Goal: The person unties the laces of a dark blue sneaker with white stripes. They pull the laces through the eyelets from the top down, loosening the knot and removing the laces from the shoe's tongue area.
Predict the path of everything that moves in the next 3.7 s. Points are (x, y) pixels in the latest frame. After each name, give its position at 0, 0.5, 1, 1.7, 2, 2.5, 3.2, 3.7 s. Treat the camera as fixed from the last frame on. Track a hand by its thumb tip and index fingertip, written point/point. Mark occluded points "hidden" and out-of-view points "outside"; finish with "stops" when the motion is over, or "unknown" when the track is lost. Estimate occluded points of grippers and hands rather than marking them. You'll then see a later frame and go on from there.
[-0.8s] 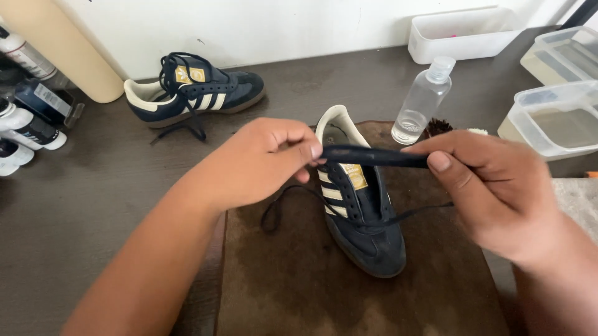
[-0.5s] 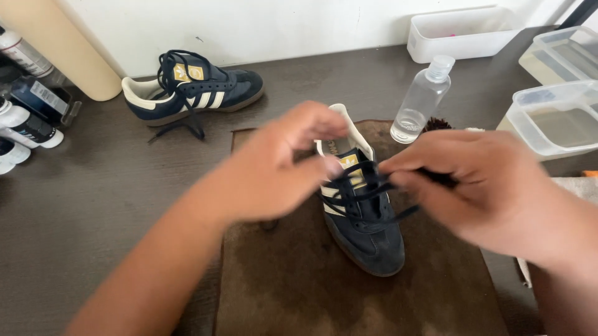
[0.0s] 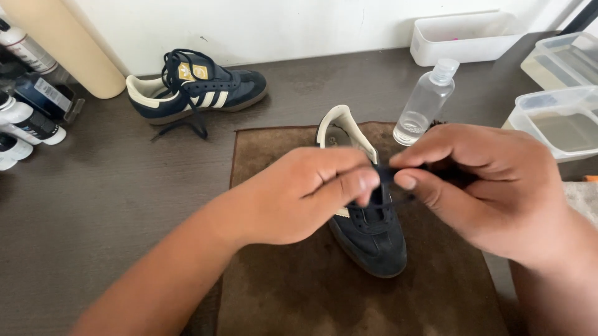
dark navy shoelace: (386, 177) (245, 138) (369, 163) (401, 214) (404, 204) (401, 192) (381, 207) (359, 174)
left hand: (371, 176)/(362, 204) (162, 36)/(185, 55) (368, 162)/(369, 185) (394, 205)/(370, 240) (392, 203)/(385, 228) (414, 255)/(419, 191) (386, 224)/(371, 244) (352, 173)/(345, 193)
right hand: (399, 181)/(396, 165) (377, 210)/(364, 209) (353, 213)/(354, 207) (380, 224)/(367, 178) (413, 208)/(403, 191) (433, 189)/(421, 163) (406, 236)/(392, 192) (376, 186)/(366, 170)

